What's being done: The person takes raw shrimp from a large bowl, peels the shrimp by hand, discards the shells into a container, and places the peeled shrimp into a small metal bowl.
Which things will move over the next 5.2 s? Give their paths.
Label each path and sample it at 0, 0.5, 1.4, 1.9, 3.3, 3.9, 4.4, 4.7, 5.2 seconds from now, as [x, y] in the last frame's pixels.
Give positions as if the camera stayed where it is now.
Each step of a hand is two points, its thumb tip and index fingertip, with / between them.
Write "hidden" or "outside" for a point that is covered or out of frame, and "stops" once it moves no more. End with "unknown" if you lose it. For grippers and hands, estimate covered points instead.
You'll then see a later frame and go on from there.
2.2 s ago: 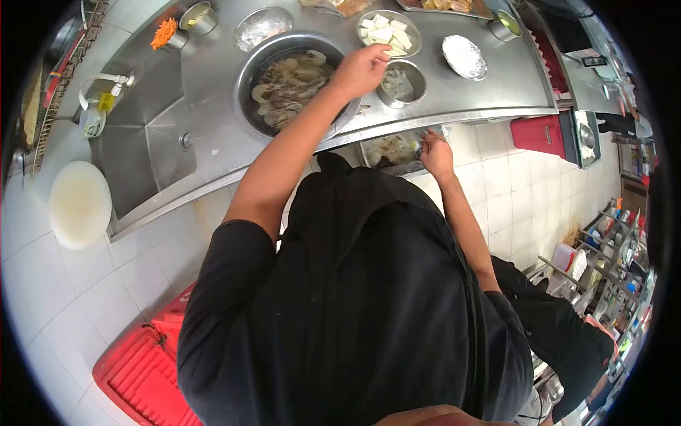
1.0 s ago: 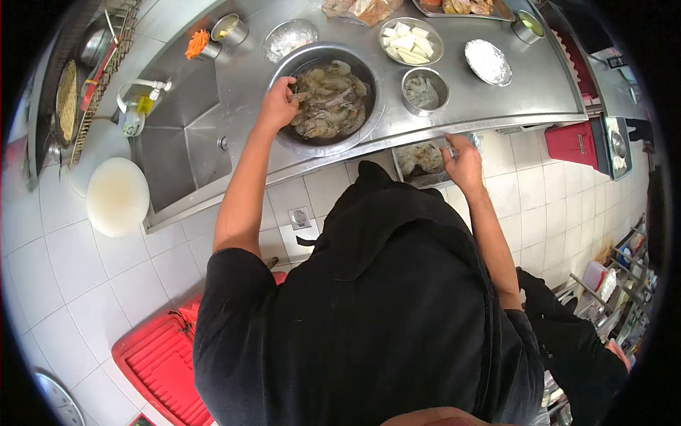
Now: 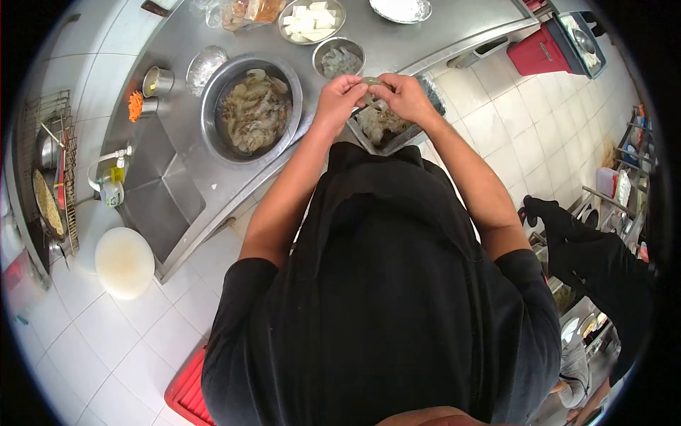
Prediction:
raw shrimp: [369, 82] [394, 96] [380, 96] [379, 90] [368, 89] [373, 96] [348, 55] hidden hidden
left hand: [366, 86]/[365, 81] [386, 97]/[387, 94] [376, 99]/[376, 97] [373, 92]/[375, 87] [366, 100]/[365, 81] [362, 103]/[360, 82] [338, 70]/[331, 49] [298, 93]/[291, 74] [223, 168]/[218, 161]
right hand: [372, 89]/[376, 89] [403, 100]/[409, 101] [382, 100]/[381, 95] [385, 87]/[378, 86] [380, 95]/[376, 88] [413, 68]/[410, 68] [398, 81]/[394, 73] [349, 78]/[346, 76] [262, 135]/[265, 126]

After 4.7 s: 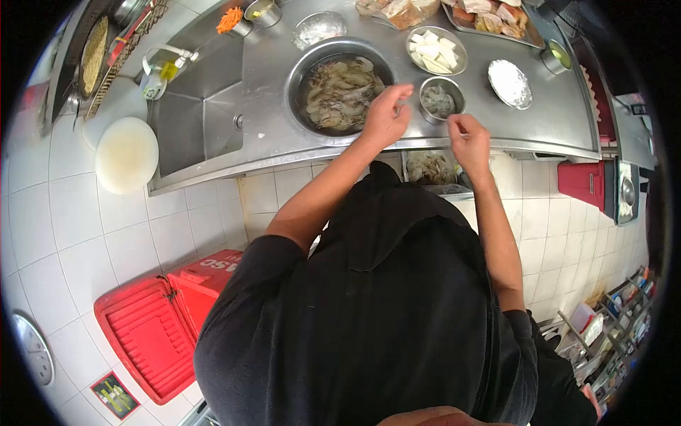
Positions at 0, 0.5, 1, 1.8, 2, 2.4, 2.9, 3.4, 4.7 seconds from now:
raw shrimp: hidden hidden [342, 91] [445, 132] [456, 145] [451, 144] [446, 145] [445, 152] [453, 159]
left hand: [405, 107]/[410, 87] [294, 125]/[293, 117] [326, 105]/[324, 92] [436, 132]/[438, 118] [448, 145]/[451, 132] [444, 142]/[446, 127] [444, 149]/[449, 127] [441, 155]/[449, 134] [452, 150]/[455, 148]
right hand: [452, 122]/[450, 119] [341, 118]/[348, 113] [344, 91]/[344, 93] [445, 140]/[447, 133] [458, 155]/[462, 153] [475, 164]/[475, 163] [455, 154]/[453, 149] [452, 155]/[451, 154] [461, 154]/[464, 155]

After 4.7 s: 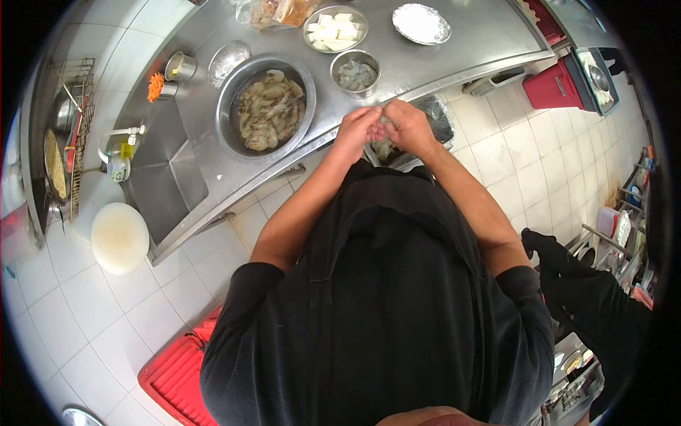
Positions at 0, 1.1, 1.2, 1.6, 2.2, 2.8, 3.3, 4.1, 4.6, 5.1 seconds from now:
raw shrimp: [384, 122] [384, 116] [381, 113] [385, 114] [375, 114] [375, 113] [373, 107] [345, 65] hidden hidden
left hand: [380, 115]/[384, 112] [377, 119]/[379, 103] [373, 117]/[375, 101] [379, 115]/[380, 98] [372, 117]/[381, 99] [368, 116]/[376, 95] [364, 110]/[370, 87] [347, 83]/[354, 61] [279, 146]/[280, 130] [235, 156]/[228, 144]
right hand: [388, 114]/[392, 114] [415, 105]/[409, 108] [416, 105]/[410, 107] [394, 116]/[394, 109] [384, 115]/[383, 114] [411, 99]/[409, 99] [392, 111]/[387, 105] [406, 114]/[407, 111] [277, 106]/[274, 104] [266, 113]/[267, 107]

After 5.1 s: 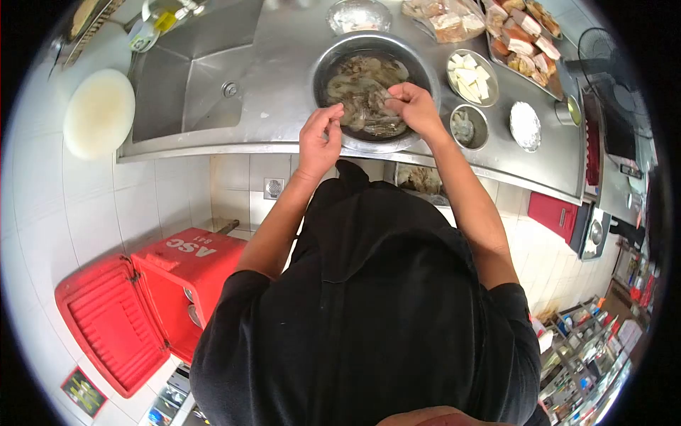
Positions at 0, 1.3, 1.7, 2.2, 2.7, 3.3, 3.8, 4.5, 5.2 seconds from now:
raw shrimp: [381, 101] [470, 164] [481, 186] [470, 184] [470, 180] stops
left hand: [335, 122]/[340, 106] [466, 163]/[466, 159] [473, 180]/[472, 178] [466, 181]/[465, 180] [470, 180]/[469, 181] [471, 177]/[470, 175] [469, 172]/[468, 161] [466, 176]/[472, 159] [468, 175]/[476, 158]
right hand: [386, 102]/[386, 96] [470, 174]/[467, 169] [486, 198]/[488, 195] [489, 201]/[490, 199] [477, 188]/[478, 181] [476, 175]/[470, 170] [479, 177]/[479, 171] [480, 182]/[482, 177] [497, 178]/[494, 176]

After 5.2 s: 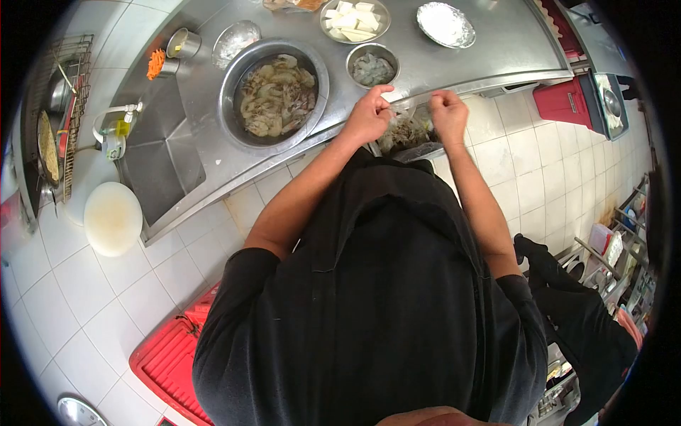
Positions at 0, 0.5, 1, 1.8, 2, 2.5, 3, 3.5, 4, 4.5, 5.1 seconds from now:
raw shrimp: hidden hidden hidden hidden hidden [280, 117] [267, 100] [377, 102] [393, 111] [393, 114] [399, 112]
left hand: [391, 112]/[392, 90] [392, 109]/[395, 88] [383, 111]/[388, 90] [362, 85]/[364, 60] [326, 109]/[326, 88] [231, 143]/[222, 133] [268, 107]/[262, 93] [365, 101]/[369, 95] [383, 108]/[388, 104] [393, 114]/[399, 116] [394, 109]/[399, 105]
right hand: [434, 96]/[432, 95] [405, 114]/[399, 111] [409, 115]/[406, 117] [413, 96]/[417, 96] [350, 91]/[351, 89] [286, 121]/[282, 114] [273, 94]/[268, 96] [389, 112]/[396, 109] [426, 123]/[431, 119] [405, 123]/[409, 120] [412, 120]/[409, 111]

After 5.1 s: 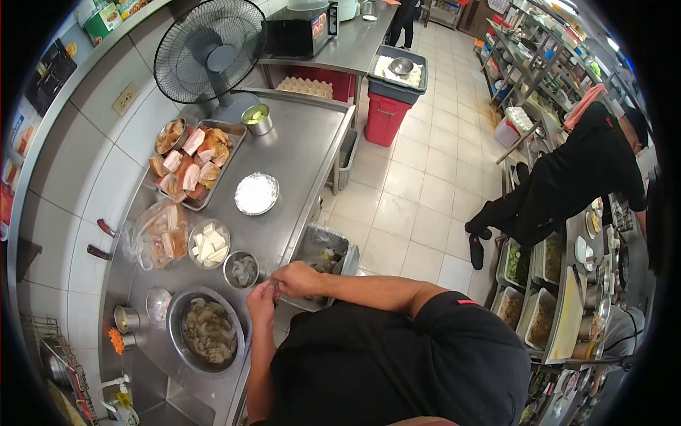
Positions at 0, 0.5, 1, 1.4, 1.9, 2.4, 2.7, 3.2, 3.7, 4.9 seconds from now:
left hand: [271, 286]/[273, 280] [273, 286]/[274, 281] [273, 283]/[268, 276] [276, 286]/[271, 278] [272, 289]/[269, 279] [273, 294]/[269, 281] [275, 296]/[270, 280] [279, 298]/[271, 281] [268, 296]/[261, 281] [218, 372]/[211, 366]
right hand: [283, 284]/[277, 280] [276, 282]/[274, 280] [278, 274]/[276, 272] [280, 280]/[276, 278] [289, 261]/[287, 261] [282, 284]/[276, 279] [279, 290]/[279, 287] [284, 283]/[284, 281] [301, 263]/[292, 259] [227, 333]/[223, 335]

